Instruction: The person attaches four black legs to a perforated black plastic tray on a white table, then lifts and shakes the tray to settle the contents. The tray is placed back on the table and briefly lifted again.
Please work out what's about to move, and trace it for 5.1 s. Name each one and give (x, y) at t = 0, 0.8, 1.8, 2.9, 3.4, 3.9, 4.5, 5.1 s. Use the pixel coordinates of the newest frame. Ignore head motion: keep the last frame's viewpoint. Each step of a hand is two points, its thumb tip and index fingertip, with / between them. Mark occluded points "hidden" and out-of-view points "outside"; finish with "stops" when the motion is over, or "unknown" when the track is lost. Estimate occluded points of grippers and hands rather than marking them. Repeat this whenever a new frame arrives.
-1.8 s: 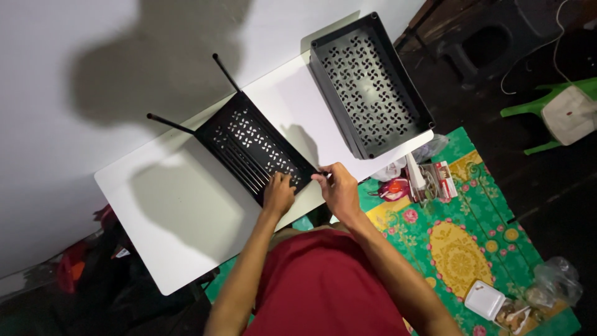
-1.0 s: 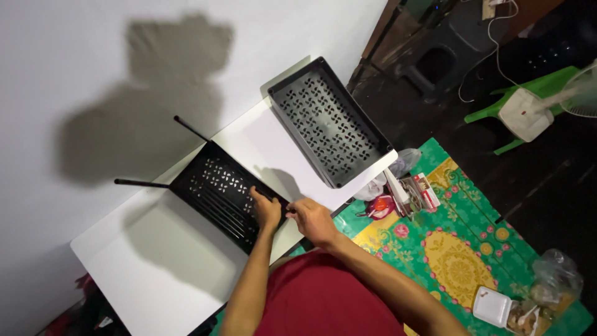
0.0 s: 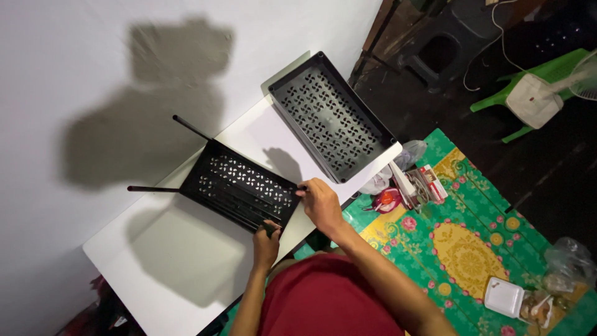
black plastic leg rod: (259, 220) (263, 217) (272, 217) (277, 205) (279, 201) (279, 199) (287, 193) hidden

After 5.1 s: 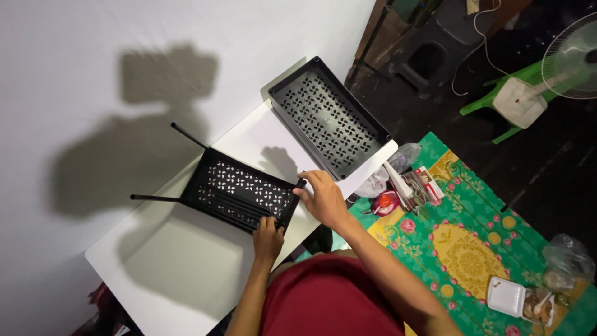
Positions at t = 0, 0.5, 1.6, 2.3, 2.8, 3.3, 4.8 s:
black perforated tray with legs: (240, 191) (237, 194) (236, 193) (233, 197) stops
left hand: (283, 227)/(276, 220) (301, 188)/(301, 185) (303, 194)/(304, 184) (295, 196)/(301, 191) (293, 193)/(298, 188) (293, 196)/(297, 192) (292, 203)/(297, 194)
right hand: (295, 191)/(301, 177) (301, 194)/(305, 183) (304, 196)/(306, 187) (295, 193)/(303, 187) (294, 192)/(301, 188) (294, 196)/(300, 191) (295, 204)/(299, 198)

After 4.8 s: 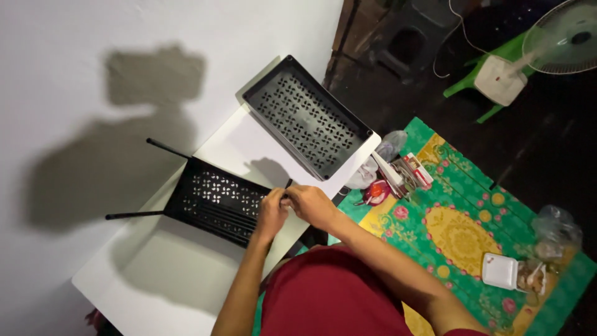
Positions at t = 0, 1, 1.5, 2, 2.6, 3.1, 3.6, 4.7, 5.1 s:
black perforated tray with legs: (219, 201) (228, 199) (243, 197) (242, 197) (239, 195) (236, 194) (232, 194) (224, 199) (220, 198)
black plastic leg rod: (288, 185) (296, 183) (309, 181) (309, 179) (306, 178) (304, 180) (301, 179) (295, 185) (292, 185)
left hand: (283, 202)/(288, 193) (290, 195)/(293, 189) (300, 198)/(303, 193) (300, 195)/(306, 185) (297, 189)/(300, 189) (296, 192)/(298, 188) (294, 196)/(297, 188) (287, 203)/(287, 196) (287, 201)/(288, 192)
right hand: (286, 204)/(290, 198) (291, 199)/(294, 192) (301, 200)/(305, 195) (303, 195)/(309, 192) (297, 192)/(305, 189) (295, 193)/(301, 189) (293, 198)/(298, 190) (288, 201)/(292, 193) (286, 202)/(291, 192)

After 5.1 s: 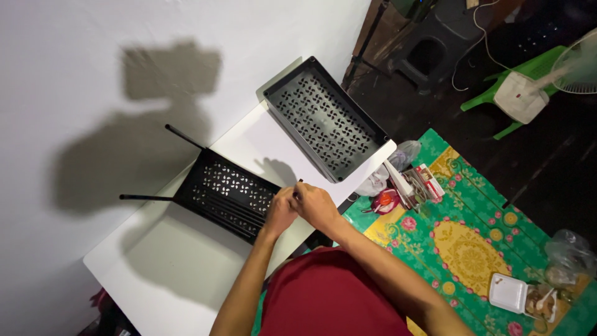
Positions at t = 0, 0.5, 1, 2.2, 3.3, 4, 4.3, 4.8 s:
black perforated tray with legs: (229, 195) (230, 194) (231, 191) (250, 177) (256, 174) (255, 176) (251, 186) (250, 182)
black plastic leg rod: (299, 185) (296, 191) (300, 185) (292, 121) stops
black plastic leg rod: hidden hidden hidden (291, 214) (304, 220) (308, 218) (309, 216) (306, 196)
left hand: (294, 201)/(295, 192) (295, 201)/(298, 198) (295, 204)/(296, 193) (294, 221)/(294, 216) (302, 218)/(304, 212) (303, 217)/(306, 213) (305, 216)/(306, 208) (306, 202)/(308, 200)
right hand: (293, 201)/(298, 192) (292, 201)/(298, 189) (291, 197)/(299, 191) (307, 182)/(311, 167) (302, 223)/(299, 214) (303, 221)/(302, 215) (306, 217)/(305, 214) (305, 199)/(305, 194)

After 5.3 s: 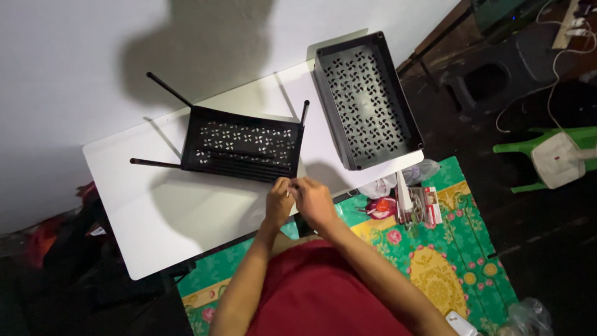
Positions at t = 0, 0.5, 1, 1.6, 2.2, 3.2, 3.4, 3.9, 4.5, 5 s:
black perforated tray with legs: (243, 145) (244, 146) (250, 144) stops
black plastic leg rod: (294, 187) (297, 188) (302, 184) (306, 181) (313, 183) (315, 184) (316, 181) (315, 189) (314, 188) (310, 187)
right hand: (289, 188)/(292, 183) (291, 189)/(293, 184) (299, 185)/(298, 180) (302, 175)/(300, 189) (312, 170)/(310, 187) (319, 167)/(308, 183) (314, 166)/(307, 185) (319, 174)/(308, 189) (314, 171)/(304, 185) (301, 176)/(304, 192)

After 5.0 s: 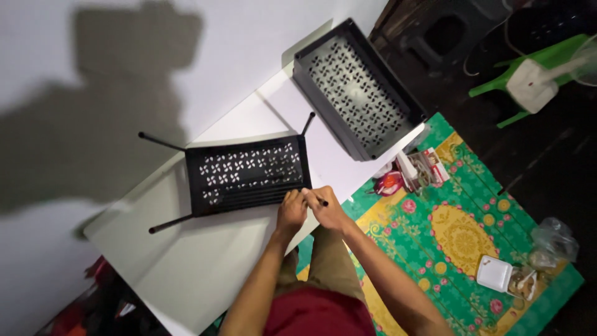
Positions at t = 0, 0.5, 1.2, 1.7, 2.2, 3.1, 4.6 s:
black plastic leg rod: (318, 200) (316, 202) (315, 200) (319, 201) (320, 197) (331, 190) (323, 184)
left hand: (306, 201)/(306, 199) (305, 204)/(305, 203) (304, 203)/(302, 202) (294, 204)/(297, 203) (295, 201)/(297, 201) (290, 207)/(283, 192) (279, 204)/(276, 189)
right hand: (306, 192)/(314, 207) (309, 186)/(310, 203) (306, 187)/(307, 206) (316, 183)/(315, 202) (316, 179)/(314, 198) (324, 174)/(330, 194) (323, 191)/(318, 187)

